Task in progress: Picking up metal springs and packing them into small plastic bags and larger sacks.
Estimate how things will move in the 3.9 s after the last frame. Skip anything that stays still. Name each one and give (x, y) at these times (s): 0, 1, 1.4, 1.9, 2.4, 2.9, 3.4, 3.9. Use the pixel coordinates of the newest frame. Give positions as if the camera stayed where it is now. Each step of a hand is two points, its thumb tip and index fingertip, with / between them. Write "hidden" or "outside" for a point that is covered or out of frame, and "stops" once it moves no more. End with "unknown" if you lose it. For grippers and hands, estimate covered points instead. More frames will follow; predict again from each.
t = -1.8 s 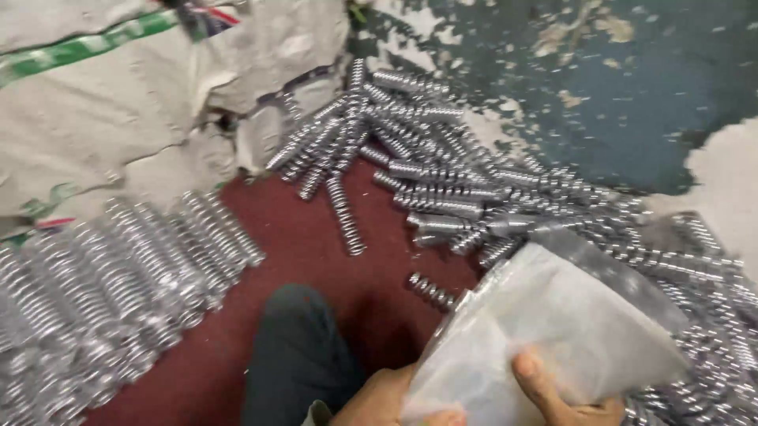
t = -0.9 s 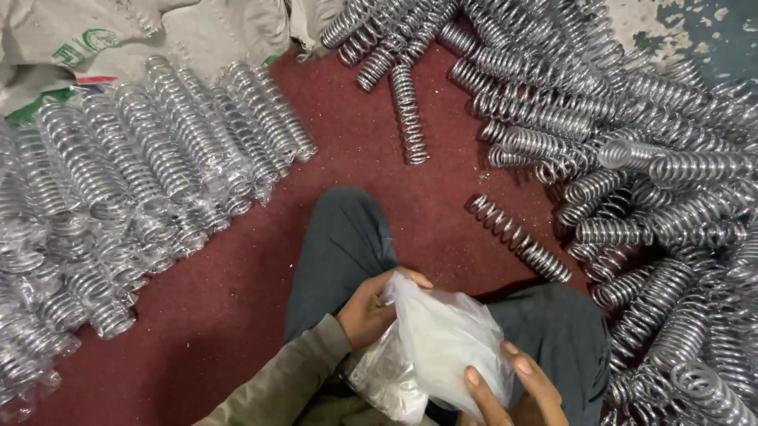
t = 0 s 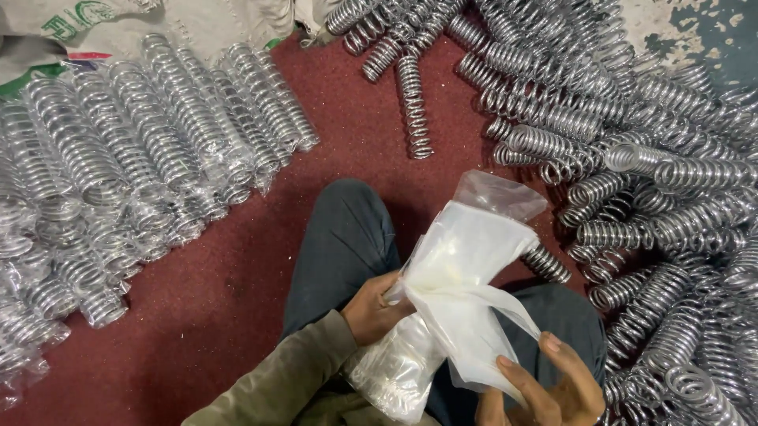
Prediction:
stack of clear plastic bags: (441, 310) (454, 351) (470, 365) (522, 339) (418, 353) (383, 236) (366, 176) (356, 208)
left hand: (423, 301)/(433, 274) (423, 314)/(441, 301) (435, 355)/(457, 320) (432, 425)/(446, 370) (419, 359)/(426, 330) (304, 277)/(306, 231) (307, 201)/(310, 181) (302, 262)/(288, 231)
right hand: (495, 355)/(500, 363) (509, 379)/(505, 348) (536, 383)/(543, 350) (573, 328)/(598, 284) (456, 384)/(462, 362) (434, 208)/(462, 185) (402, 173)/(432, 166) (398, 207)/(413, 198)

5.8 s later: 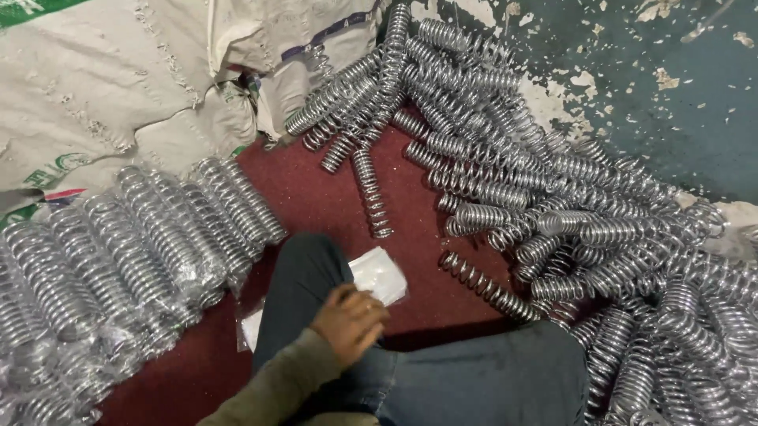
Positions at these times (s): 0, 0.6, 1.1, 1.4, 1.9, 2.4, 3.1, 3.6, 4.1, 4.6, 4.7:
chrome coil spring: (490, 288) (488, 294) (419, 313) (421, 315) (413, 314) stops
clear plastic bag: hidden hidden hidden (394, 258) (378, 308) (482, 405) (413, 388) (435, 339) (432, 337) (403, 326) (406, 323)
left hand: (381, 325)/(387, 317) (368, 280)/(355, 266) (359, 270)/(361, 251) (366, 263)/(373, 259) (376, 304)/(386, 304) (407, 377)/(435, 350) (383, 313)/(387, 338) (401, 294)/(405, 305) (387, 335)/(401, 336) (385, 322)/(386, 324) (388, 319)/(389, 323)
right hand: (567, 393)/(585, 388) (443, 286)/(462, 268) (400, 311)/(421, 293) (400, 318)/(441, 280) (428, 325)/(457, 297) (521, 385)/(515, 386) (443, 352)/(439, 365) (422, 311)/(427, 302) (423, 284)/(426, 290) (417, 287)/(416, 290) (420, 289)/(417, 290)

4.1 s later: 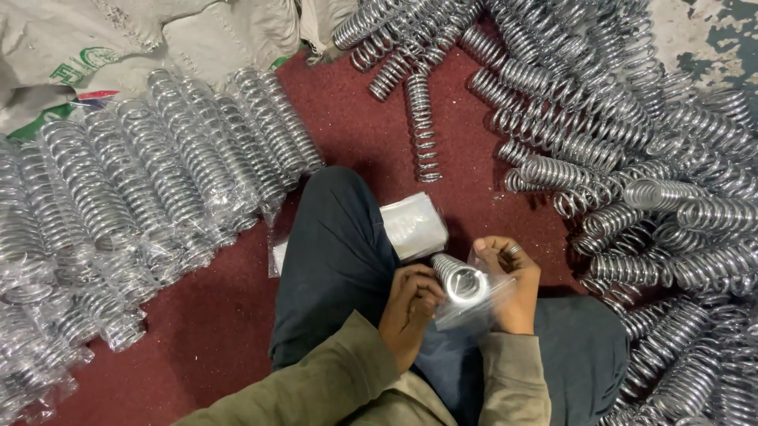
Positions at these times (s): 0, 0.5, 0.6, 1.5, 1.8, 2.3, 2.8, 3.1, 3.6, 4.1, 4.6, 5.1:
chrome coil spring: (459, 279) (454, 276) (457, 274) (463, 270) (462, 275) (466, 258) (454, 302) (458, 318) (221, 173) (100, 166) stops
clear plastic bag: (474, 299) (442, 279) (445, 277) (475, 268) (474, 274) (467, 257) (456, 301) (459, 318) (222, 173) (100, 166) stops
left hand: (429, 296)/(443, 296) (425, 275)/(426, 277) (428, 273)/(429, 277) (429, 267)/(428, 254) (435, 290)/(453, 255) (470, 285)/(460, 240) (503, 313)/(506, 303) (479, 366)/(496, 311) (248, 205)/(193, 146) (44, 160)/(20, 132) (61, 149)/(41, 140) (100, 334)/(127, 321)
right hand: (476, 243)/(479, 251) (468, 244)/(465, 247) (470, 246)/(465, 247) (459, 256)/(466, 248) (468, 299)/(466, 276) (479, 284)/(483, 253) (497, 313)/(505, 295) (487, 322)/(493, 313) (275, 367)/(285, 289) (323, 346)/(330, 295) (328, 329)/(327, 292) (325, 325)/(322, 295)

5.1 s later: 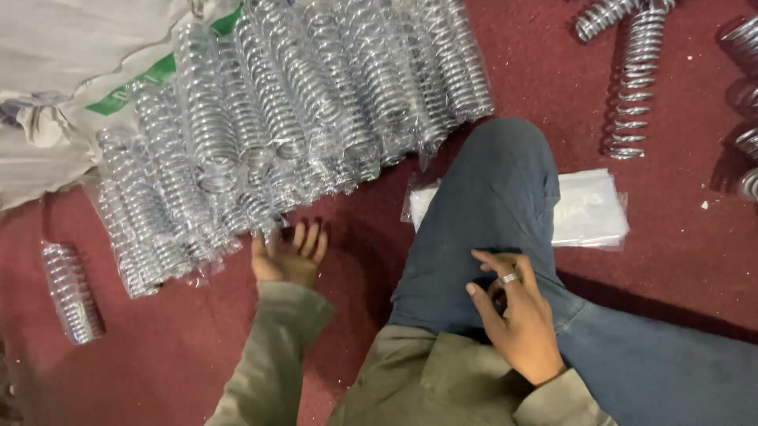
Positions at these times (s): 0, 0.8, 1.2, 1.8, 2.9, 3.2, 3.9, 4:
left hand: (256, 234)/(274, 228) (274, 209)/(285, 209) (263, 211)/(304, 200) (265, 196)/(304, 202) (257, 130)/(249, 90) (425, 79)/(420, 72) (393, 94)/(387, 83) (389, 93)/(384, 81)
right hand: (473, 290)/(473, 257) (483, 296)/(479, 268) (490, 305)/(485, 277) (493, 314)/(488, 286) (505, 323)/(494, 307) (506, 324)/(497, 308) (348, 120)/(401, 67) (344, 126)/(395, 69)

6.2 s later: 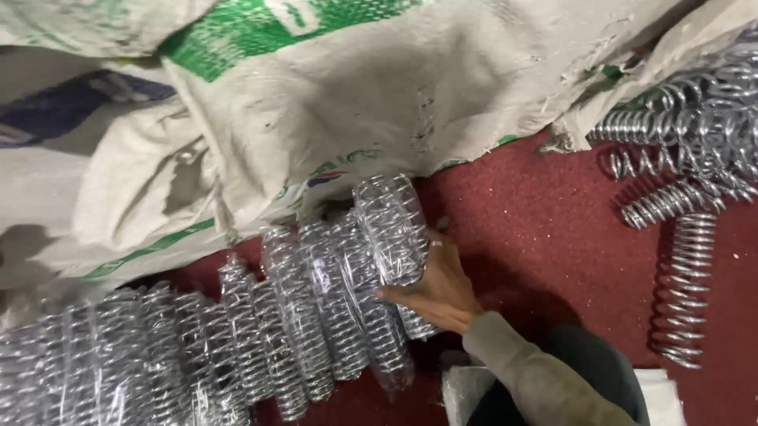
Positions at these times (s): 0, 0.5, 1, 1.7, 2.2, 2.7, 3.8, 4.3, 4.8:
chrome coil spring: (686, 289) (686, 289) (686, 289) (686, 289) (686, 289) (709, 352) outside outside outside
clear plastic bag: hidden hidden hidden hidden hidden hidden (645, 342) outside outside
spring in clear plastic wrap: (397, 251) (137, 409) (209, 405) hidden hidden hidden hidden hidden hidden
spring in clear plastic wrap: hidden (350, 303) (350, 276) (279, 330) (279, 330) (279, 330) hidden hidden hidden
right hand: (375, 295)/(423, 238) (248, 396)/(279, 303) (326, 324)/(374, 262) outside/(415, 411) (676, 386)/(691, 349) (677, 405)/(684, 397) outside outside outside

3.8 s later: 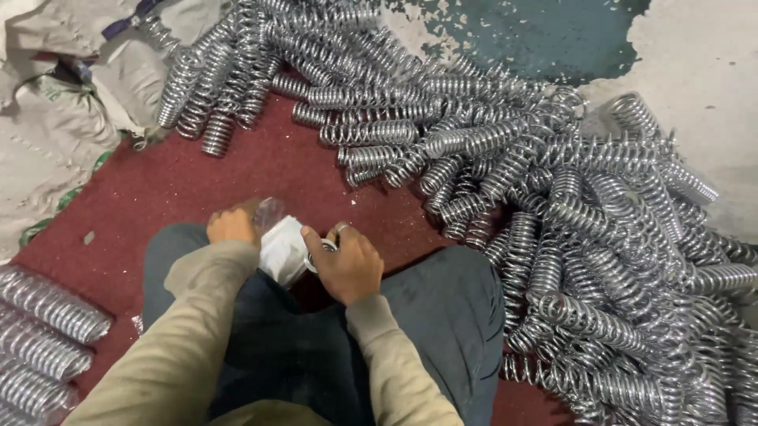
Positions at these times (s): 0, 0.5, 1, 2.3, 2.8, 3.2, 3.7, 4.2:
chrome coil spring: (328, 248) (323, 258) (323, 258) (349, 273) (348, 255) (304, 276) (321, 316) (214, 293)
clear plastic bag: (265, 215) (298, 320) (348, 361) (356, 264) (354, 248) (310, 277) (327, 317) (223, 293)
left hand: (251, 226)/(250, 217) (304, 346)/(309, 317) (348, 340)/(344, 346) (323, 273)/(320, 273) (347, 281)/(339, 254) (323, 302)/(309, 256) (362, 313)/(361, 313) (233, 309)/(243, 285)
right hand: (304, 230)/(332, 245) (340, 308)/(337, 316) (372, 321)/(379, 330) (346, 277)/(348, 264) (347, 300)/(354, 276) (324, 261)/(320, 261) (360, 319)/(375, 279) (258, 347)/(231, 298)

